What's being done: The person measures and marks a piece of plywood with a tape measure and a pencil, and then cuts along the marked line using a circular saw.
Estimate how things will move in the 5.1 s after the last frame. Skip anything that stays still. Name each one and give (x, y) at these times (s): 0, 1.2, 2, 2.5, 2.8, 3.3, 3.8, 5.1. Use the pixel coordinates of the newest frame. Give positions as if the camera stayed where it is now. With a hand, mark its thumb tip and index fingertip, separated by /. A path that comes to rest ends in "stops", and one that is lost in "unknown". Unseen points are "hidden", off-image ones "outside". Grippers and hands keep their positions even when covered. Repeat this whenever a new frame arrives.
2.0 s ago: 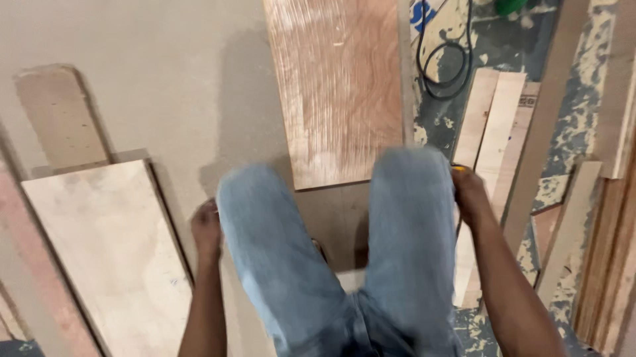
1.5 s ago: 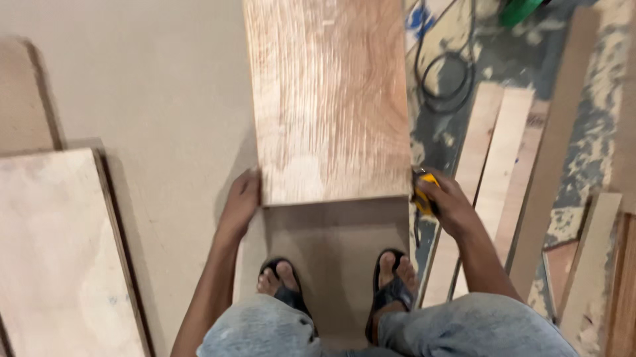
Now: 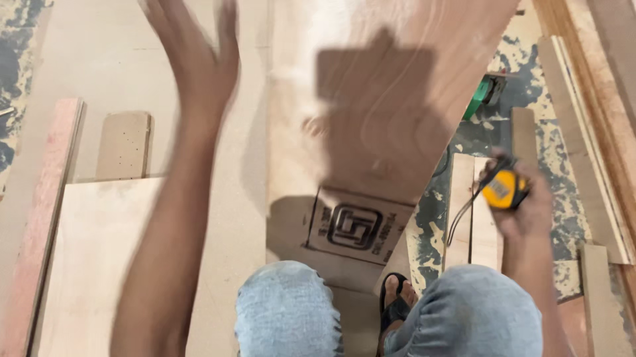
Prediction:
plywood board with black stamp: (373, 124) (349, 112) (357, 133) stops
yellow and black tape measure: (504, 188) (397, 148) (370, 197) (338, 201) (301, 182) stops
short red pencil: hidden hidden hidden (360, 196) (415, 175) stops
right hand: (521, 168)/(495, 154) (393, 141)/(391, 148) (380, 186)/(373, 188) (351, 195)/(351, 198) (401, 172)/(402, 172) (403, 170)/(404, 172) (403, 170)/(404, 173) (417, 172)/(413, 165)

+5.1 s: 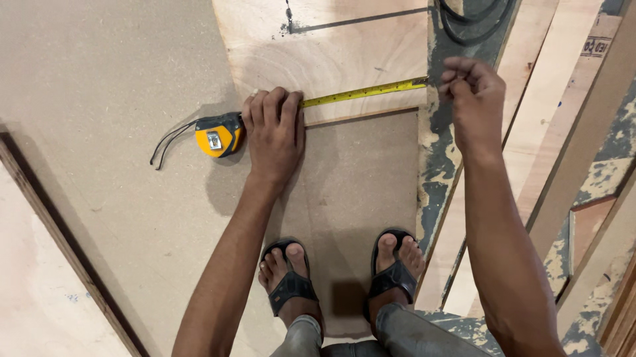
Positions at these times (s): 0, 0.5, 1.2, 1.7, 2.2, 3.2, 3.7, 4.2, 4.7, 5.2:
yellow and black tape measure: (219, 137) (218, 137) (241, 122) (214, 126) (133, 247) (52, 180) outside outside outside outside
short red pencil: (444, 89) (388, 97) (388, 108) (387, 108) hidden hidden hidden hidden hidden hidden
left hand: (302, 111)/(297, 91) (309, 117)/(300, 86) (270, 125)/(258, 101) (236, 136)/(240, 116) (118, 240)/(117, 224) outside outside outside outside outside
right hand: (451, 78)/(445, 62) (385, 103)/(382, 90) (385, 109)/(389, 105) (379, 111)/(382, 105) (220, 180)/(214, 179) (66, 190)/(75, 167) outside outside outside outside

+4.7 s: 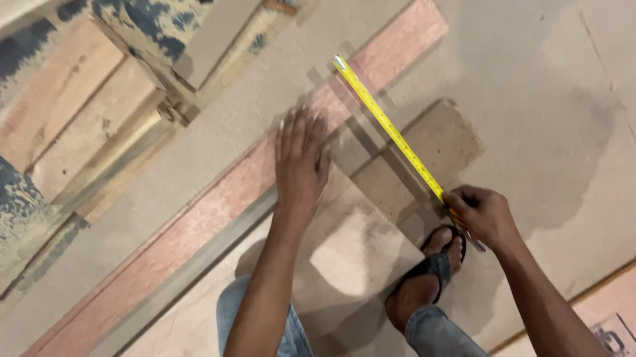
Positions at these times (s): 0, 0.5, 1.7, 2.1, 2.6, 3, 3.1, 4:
yellow and black tape measure: (457, 213) (451, 229) (444, 233) (445, 233) (443, 230) (589, 313) (623, 352) outside
left hand: (324, 147)/(320, 115) (339, 151)/(332, 121) (338, 146)/(348, 109) (339, 146)/(349, 110) (352, 155)/(338, 124) (382, 208)/(383, 176) (388, 209)/(386, 178) outside
right hand: (448, 197)/(448, 200) (439, 209)/(439, 215) (432, 213)/(434, 215) (432, 214)/(434, 216) (434, 209)/(436, 212) (604, 286)/(588, 286) outside/(623, 327) outside

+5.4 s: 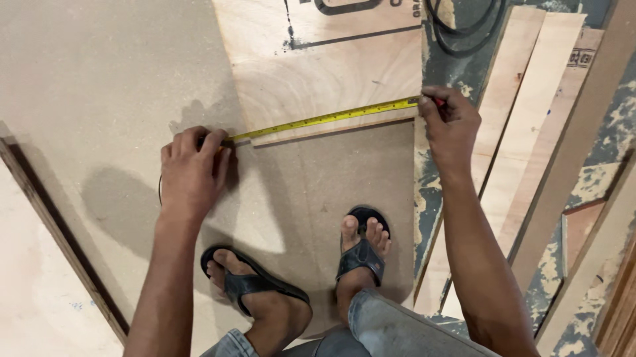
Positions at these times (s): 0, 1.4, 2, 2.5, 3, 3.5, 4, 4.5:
yellow and black tape measure: (207, 146) (229, 141) (210, 152) (215, 150) stops
short red pencil: (439, 103) (434, 109) (430, 108) (397, 113) (364, 118) stops
left hand: (226, 151)/(221, 133) (252, 134)/(237, 124) (262, 128)/(257, 110) (310, 123)/(309, 112) stops
right hand: (423, 99)/(424, 91) (418, 101)/(420, 95) (414, 100)/(416, 95) (424, 100)/(419, 87) (365, 120)/(365, 110) stops

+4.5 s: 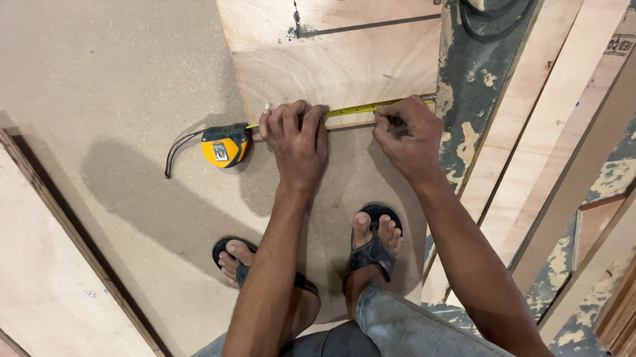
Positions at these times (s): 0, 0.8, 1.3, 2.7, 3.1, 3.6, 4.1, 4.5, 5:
yellow and black tape measure: (226, 147) (225, 147) (225, 147) (64, 34) outside hidden hidden hidden hidden
left hand: (323, 120)/(324, 108) (322, 120)/(323, 108) (323, 121)/(323, 108) (97, 43)/outside outside unknown
right hand: (381, 116)/(383, 112) (381, 117)/(382, 112) (382, 116)/(382, 113) outside outside unknown

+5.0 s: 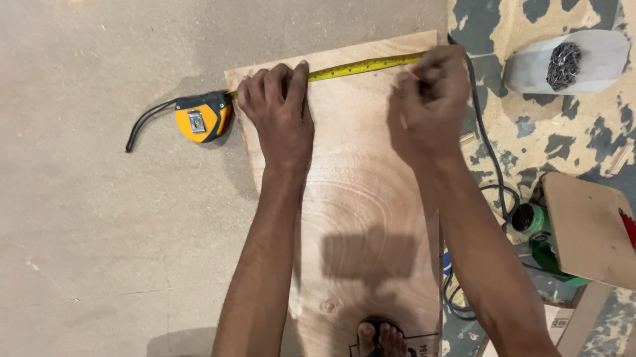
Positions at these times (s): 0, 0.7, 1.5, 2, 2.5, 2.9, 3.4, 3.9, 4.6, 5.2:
yellow and black tape measure: (203, 117) (203, 116) (202, 116) (201, 115) (200, 115) (198, 119) (176, 135) (163, 289) (200, 354) outside
short red pencil: (414, 74) (374, 78) (375, 77) (375, 76) (375, 76) (379, 86) (341, 166) (266, 214) (206, 283) hidden
left hand: (303, 85)/(305, 67) (305, 87)/(304, 69) (303, 87)/(303, 69) (302, 86)/(303, 69) (302, 87)/(303, 69) (302, 88)/(301, 72) (244, 102)/(236, 92) (190, 272)/(144, 276) (230, 316)/(182, 331) outside
right hand: (407, 76)/(417, 85) (378, 76)/(380, 74) (376, 78)/(380, 77) (376, 78)/(378, 75) (377, 76)/(378, 75) (388, 82)/(389, 85) (344, 170)/(343, 170) (263, 227)/(261, 225) outside/(439, 354) outside

